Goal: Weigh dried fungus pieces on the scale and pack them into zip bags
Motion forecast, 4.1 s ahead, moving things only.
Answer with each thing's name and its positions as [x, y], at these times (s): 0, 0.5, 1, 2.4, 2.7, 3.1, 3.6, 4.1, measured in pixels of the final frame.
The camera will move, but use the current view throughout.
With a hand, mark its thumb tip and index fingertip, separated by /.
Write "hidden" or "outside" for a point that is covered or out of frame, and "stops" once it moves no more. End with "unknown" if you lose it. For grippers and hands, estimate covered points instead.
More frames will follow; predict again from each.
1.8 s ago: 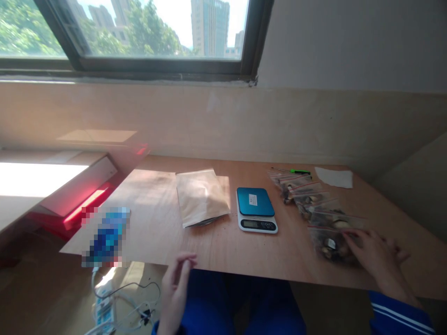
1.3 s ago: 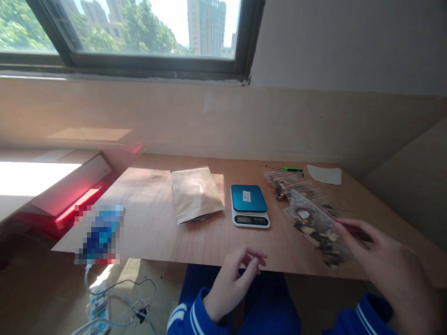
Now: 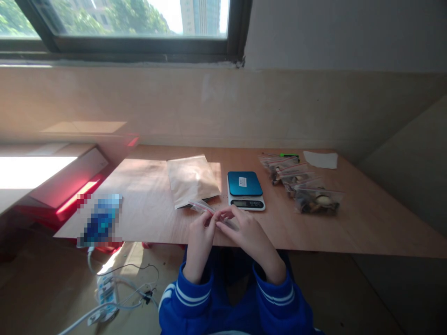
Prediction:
clear zip bag with red seal: [210, 212] [212, 212] [248, 213] [221, 214] [220, 214] [219, 214] [218, 217] [217, 220]
kraft paper pouch with red label: [192, 181] [192, 181] [192, 181] [192, 181] [193, 180] [196, 171] [199, 184] [200, 189]
left hand: [220, 213]/[219, 222] [225, 212]/[226, 226] [236, 224]/[235, 243] [175, 214]/[179, 197] [179, 204]/[187, 189] [182, 177]/[183, 172] [167, 167]/[177, 167] [168, 183]/[162, 169]
right hand: [219, 222]/[220, 217] [227, 215]/[227, 220] [270, 197]/[270, 200] [220, 215]/[217, 212] [222, 216]/[219, 214] [223, 221]/[217, 215] unknown

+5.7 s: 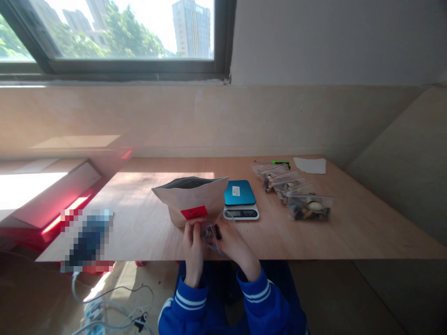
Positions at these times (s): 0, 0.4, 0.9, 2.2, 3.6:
clear zip bag with red seal: [211, 236] [214, 234] [205, 230] [199, 232] [197, 235]
handful of brown dried fungus pieces: hidden hidden [214, 220] [187, 173] hidden
left hand: [197, 223]/[202, 223] [202, 226]/[206, 219] [192, 227]/[187, 220] [181, 228]/[180, 224] [183, 229]/[183, 223]
right hand: [210, 235]/[207, 226] [215, 231]/[213, 222] [218, 227]/[220, 215] [199, 178]/[185, 180] [210, 215]/[198, 221]

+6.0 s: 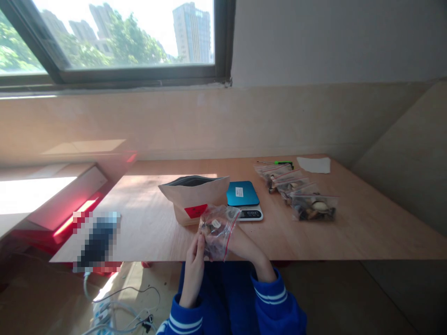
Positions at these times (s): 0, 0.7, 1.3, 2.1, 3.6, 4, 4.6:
clear zip bag with red seal: [217, 233] [208, 230] [212, 231] [210, 230] [199, 233] [201, 234] [202, 236]
handful of brown dried fungus pieces: hidden [214, 226] [204, 166] hidden hidden hidden hidden

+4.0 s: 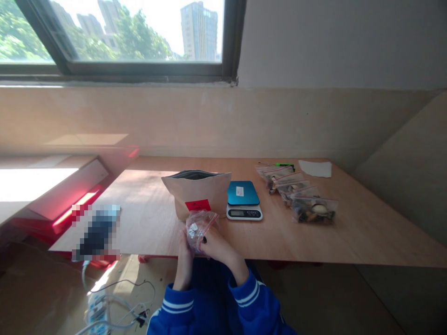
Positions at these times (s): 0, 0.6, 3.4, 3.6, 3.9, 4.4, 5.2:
clear zip bag with red seal: [200, 231] [202, 233] hidden [178, 234] [168, 238] [179, 232] [199, 232]
small dark dried fungus bits: hidden [211, 231] [212, 207] [206, 176] hidden hidden hidden
right hand: [197, 243]/[185, 227] [199, 241]/[196, 229] [211, 205]/[210, 203] [208, 179]/[206, 178] [198, 171]/[198, 168] [197, 192]/[188, 185] [214, 214]/[214, 211]

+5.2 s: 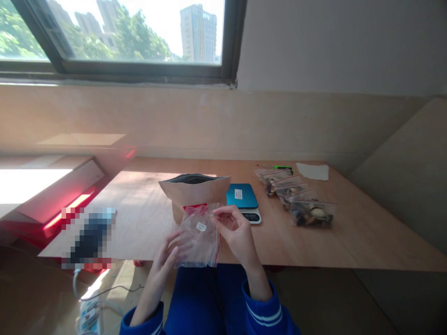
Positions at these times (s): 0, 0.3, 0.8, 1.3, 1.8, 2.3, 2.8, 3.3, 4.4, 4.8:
clear zip bag with red seal: [198, 237] [178, 250] [154, 216] stops
clear zip bag with red seal: [312, 215] [312, 215] [307, 213] [308, 219] [201, 240] [199, 245] [196, 242] [200, 240] [198, 219] [204, 213]
left hand: [181, 244]/[183, 234] [162, 238]/[160, 246] [138, 203]/[132, 204] [150, 218]/[152, 212] [192, 224]/[196, 234] [189, 225]/[190, 239] [191, 227]/[189, 245] [208, 232]/[207, 248] [195, 219]/[194, 217] [198, 205]/[201, 203]
right hand: [213, 218]/[213, 215] [217, 221]/[212, 216] [315, 206]/[310, 196] [315, 219]/[309, 220] [200, 233]/[196, 236] [194, 234]/[191, 236] [195, 238]/[194, 239] [215, 225]/[213, 228] [206, 198]/[205, 200] [214, 203]/[213, 198]

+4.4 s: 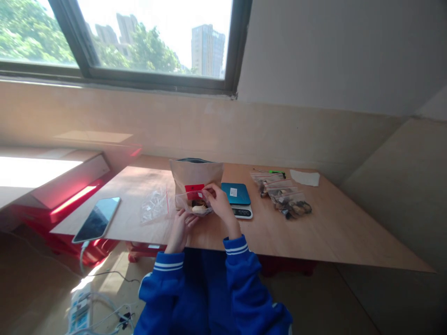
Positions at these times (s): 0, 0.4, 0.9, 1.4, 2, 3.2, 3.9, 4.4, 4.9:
clear zip bag with red seal: [196, 204] [200, 202] [191, 207] [183, 211] [189, 209] stops
handful of pale and dark dried fungus pieces: hidden hidden hidden hidden [197, 204] [202, 163] [206, 160] hidden hidden
left hand: [192, 210]/[191, 208] [196, 199]/[198, 198] [190, 207]/[190, 206] [186, 211]/[181, 210] stops
right hand: [204, 191]/[202, 192] [210, 195]/[210, 191] [202, 203]/[194, 202] [189, 217]/[186, 214] [195, 198]/[189, 201] [202, 152]/[197, 155] [201, 152]/[199, 156] [194, 155]/[187, 155] [194, 166]/[191, 167]

